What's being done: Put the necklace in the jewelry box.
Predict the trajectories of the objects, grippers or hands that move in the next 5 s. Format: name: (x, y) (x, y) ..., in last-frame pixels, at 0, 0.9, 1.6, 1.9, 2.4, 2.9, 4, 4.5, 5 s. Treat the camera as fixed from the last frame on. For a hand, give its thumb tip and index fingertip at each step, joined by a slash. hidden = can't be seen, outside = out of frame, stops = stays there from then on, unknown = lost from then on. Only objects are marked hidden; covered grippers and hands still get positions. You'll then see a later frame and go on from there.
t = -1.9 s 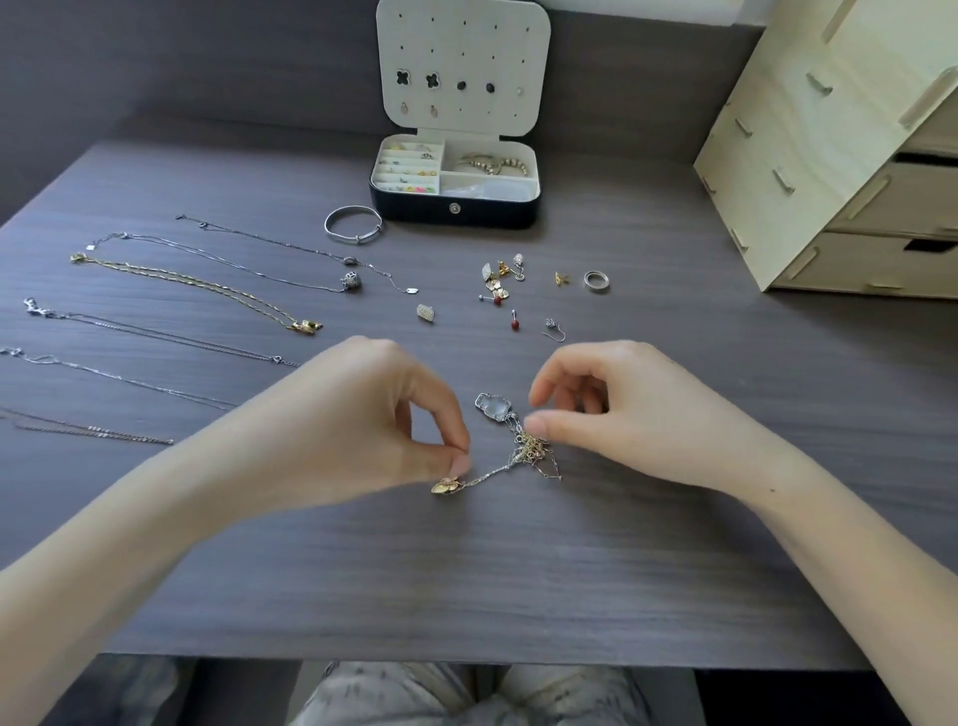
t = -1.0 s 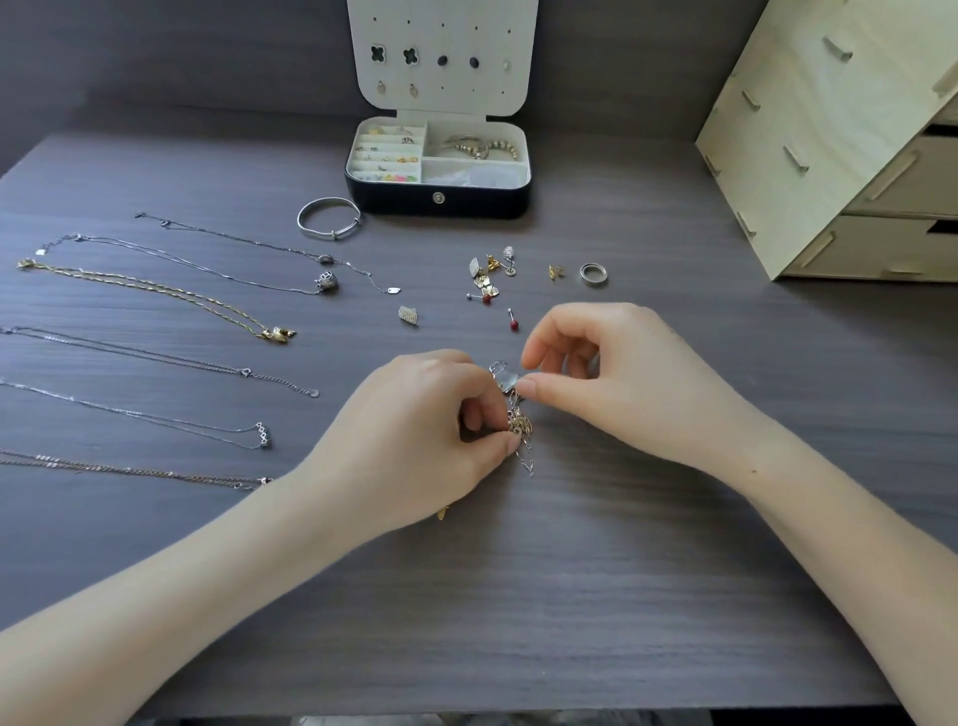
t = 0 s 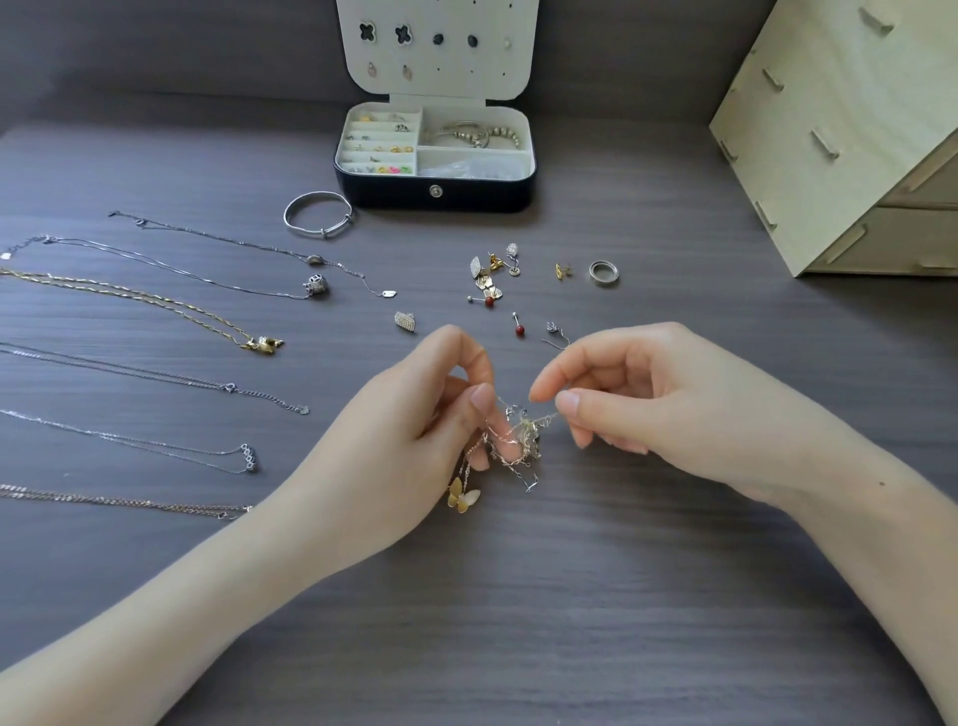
tangled gold and silver pendant necklaces: (519, 434) (518, 437) (503, 415) (519, 411) (540, 420) (558, 525) (539, 516) (530, 501) (533, 496)
left hand: (486, 384)/(482, 399) (511, 452)/(507, 388) (464, 422)/(480, 372) (482, 434)/(488, 396) (497, 421)/(507, 425) (502, 510)/(511, 520) (424, 502)/(446, 520) (426, 464)/(405, 474) (415, 402)/(420, 420)
right hand: (550, 397)/(531, 407) (550, 394)/(515, 368) (537, 401)/(547, 405) (566, 365)/(577, 382) (572, 356)/(577, 370) (603, 543)/(609, 557) (538, 416)/(548, 426) (525, 423)/(540, 437) (538, 400)/(550, 406)

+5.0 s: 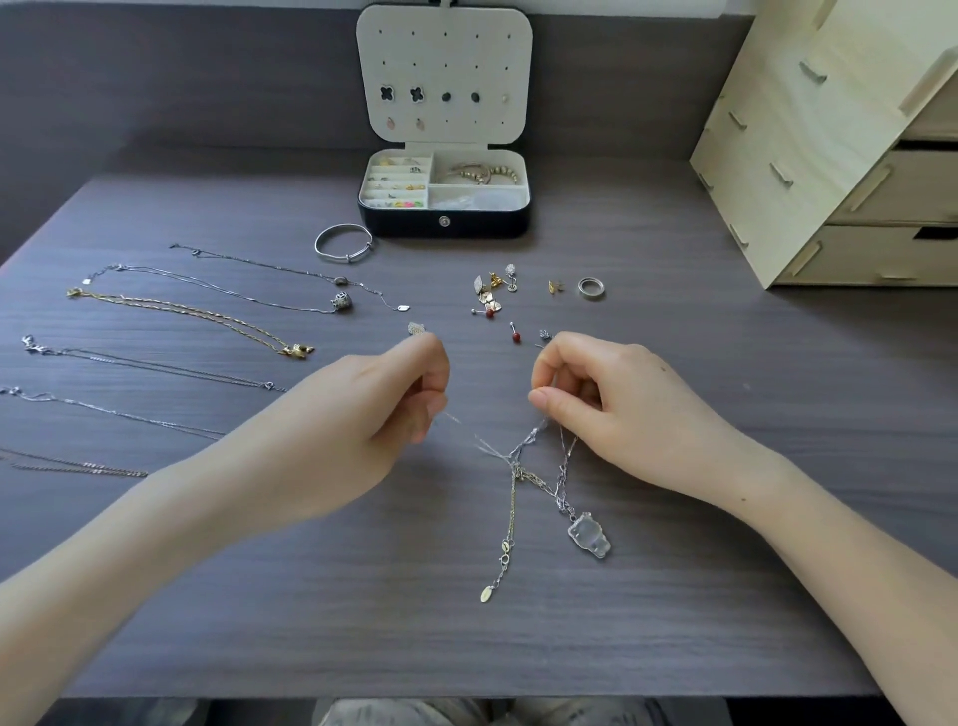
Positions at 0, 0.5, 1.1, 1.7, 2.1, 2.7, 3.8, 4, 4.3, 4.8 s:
tangled gold and silver pendant necklaces: (524, 472) (521, 459) (519, 446) (549, 462) (551, 454) (578, 441) (559, 438) (558, 426) (566, 428) (530, 420)
left hand: (424, 392)/(427, 403) (479, 327)/(480, 340) (540, 451)/(497, 448) (422, 441)/(461, 421) (509, 457)/(498, 449) (574, 441)/(569, 421) (542, 433)/(537, 438) (538, 430)/(534, 433) (545, 424)/(540, 432) (511, 383)/(515, 394)
right hand: (530, 393)/(539, 396) (545, 409)/(531, 400) (518, 499)/(549, 468) (593, 476)/(587, 472) (546, 478)/(570, 461) (554, 415)/(565, 435) (560, 439)/(574, 449) (556, 423)/(570, 426) (567, 406)/(565, 407) (544, 412)/(549, 408)

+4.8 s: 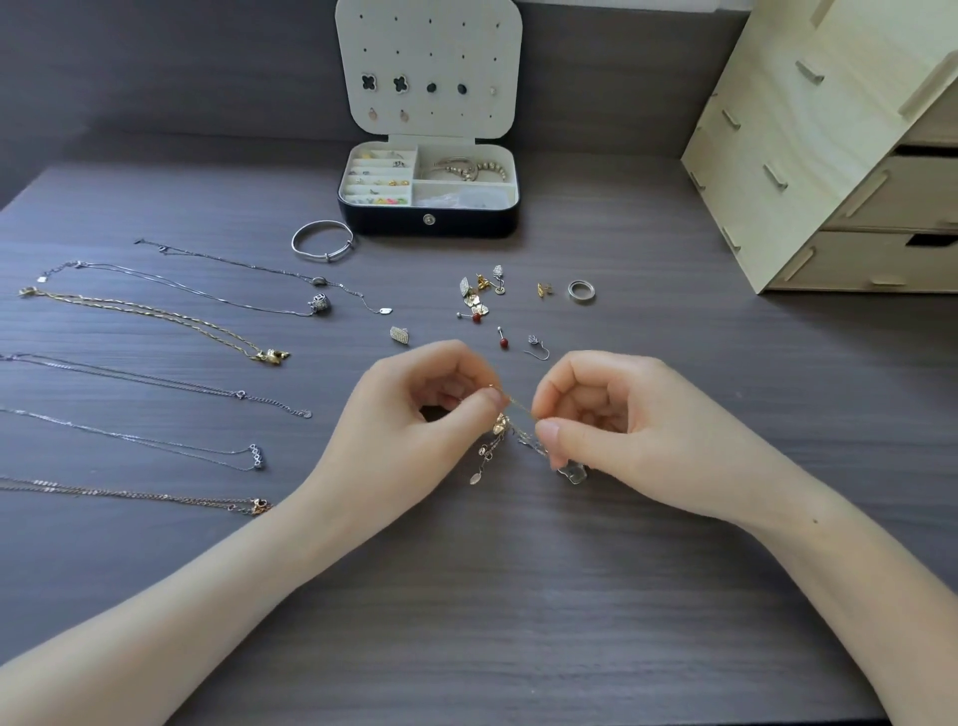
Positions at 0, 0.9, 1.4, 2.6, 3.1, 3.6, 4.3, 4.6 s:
tangled gold and silver pendant necklaces: (518, 434) (523, 503) (524, 504) (515, 516) (522, 486) (520, 475) stops
left hand: (498, 396)/(503, 407) (463, 497)/(465, 521) (463, 503)/(469, 522) (461, 486)/(472, 506) (464, 498)/(475, 518) (440, 487)/(459, 502) (451, 478)/(467, 489) (438, 475)/(455, 486)
right hand: (533, 425)/(538, 421) (521, 476)/(546, 471) (484, 464)/(490, 452) (485, 484)/(505, 487) (503, 437)/(517, 456) (513, 435)/(525, 446) (514, 432)/(492, 437) (512, 428)/(489, 436)

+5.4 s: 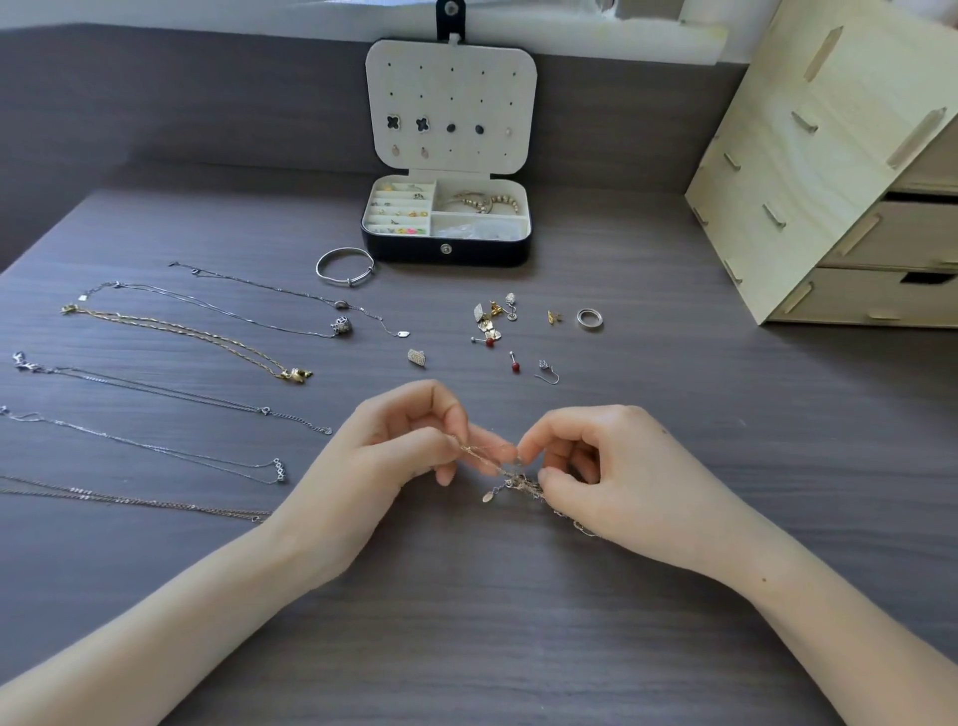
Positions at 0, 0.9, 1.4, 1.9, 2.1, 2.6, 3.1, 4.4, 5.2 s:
tangled gold and silver pendant necklaces: (519, 482) (484, 509) (502, 516) (508, 499) (506, 492) (514, 482) (534, 481) (510, 463) (509, 457)
left hand: (462, 451)/(455, 448) (430, 542)/(456, 539) (404, 514)/(424, 519) (515, 432)/(514, 431) (491, 406)/(491, 424) (447, 406)/(450, 421) (500, 514)/(501, 524) (431, 461)/(475, 472) (516, 504)/(474, 497)
right hand: (546, 472)/(511, 472) (476, 488)/(444, 487) (483, 467)/(498, 476) (480, 371)/(485, 386) (489, 388)/(495, 390) (533, 492)/(559, 485) (547, 444)/(561, 460) (571, 385)/(578, 397) (546, 494)/(570, 478)

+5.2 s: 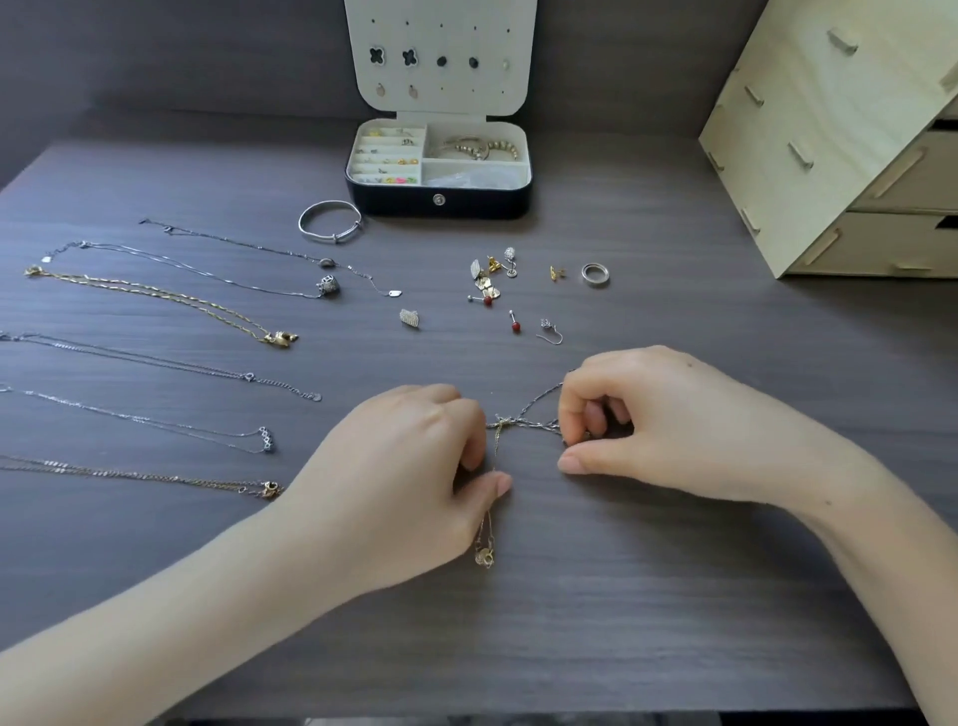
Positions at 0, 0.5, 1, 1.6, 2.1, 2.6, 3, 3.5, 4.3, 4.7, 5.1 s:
tangled gold and silver pendant necklaces: (509, 424) (532, 431) (535, 411) (551, 411) (590, 421) (571, 428) (586, 443) (546, 443) stops
left hand: (517, 472)/(473, 466) (482, 488)/(463, 463) (480, 373)/(475, 393) (494, 354)/(505, 363) (516, 443)/(583, 453) (482, 458)/(576, 443) (467, 452)/(563, 444) (455, 438)/(510, 457) (433, 445)/(539, 445) (448, 429)/(542, 427) (446, 419)/(541, 425)
right hand: (549, 461)/(575, 444) (590, 441)/(607, 430) (601, 431)/(600, 409) (610, 448)/(609, 408) (595, 422)/(629, 404) (635, 382)/(649, 387) (680, 455)/(669, 426) (578, 531)/(545, 513) (587, 461)/(614, 459) (532, 418)/(556, 414) (539, 420)/(553, 417)

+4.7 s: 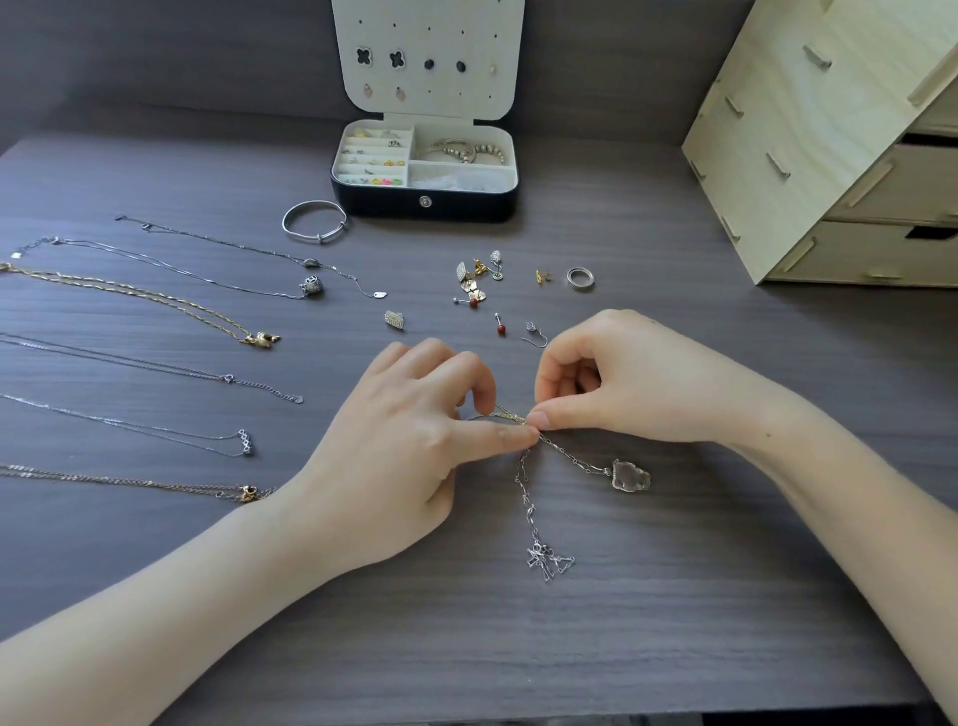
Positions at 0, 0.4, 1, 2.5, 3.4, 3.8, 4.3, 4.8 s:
left hand: (432, 431)/(527, 429) (430, 420)/(526, 427) (434, 420)/(523, 418) (436, 408)/(492, 425) (432, 422)/(518, 431) (439, 439)/(512, 445) (428, 437)/(521, 451) (434, 442)/(522, 459)
right hand: (517, 419)/(541, 415) (525, 422)/(538, 419) (521, 421)/(539, 420) (518, 411)/(526, 417) (510, 416)/(537, 421) (520, 417)/(536, 420) (515, 432)/(524, 423) (531, 374)/(538, 387)

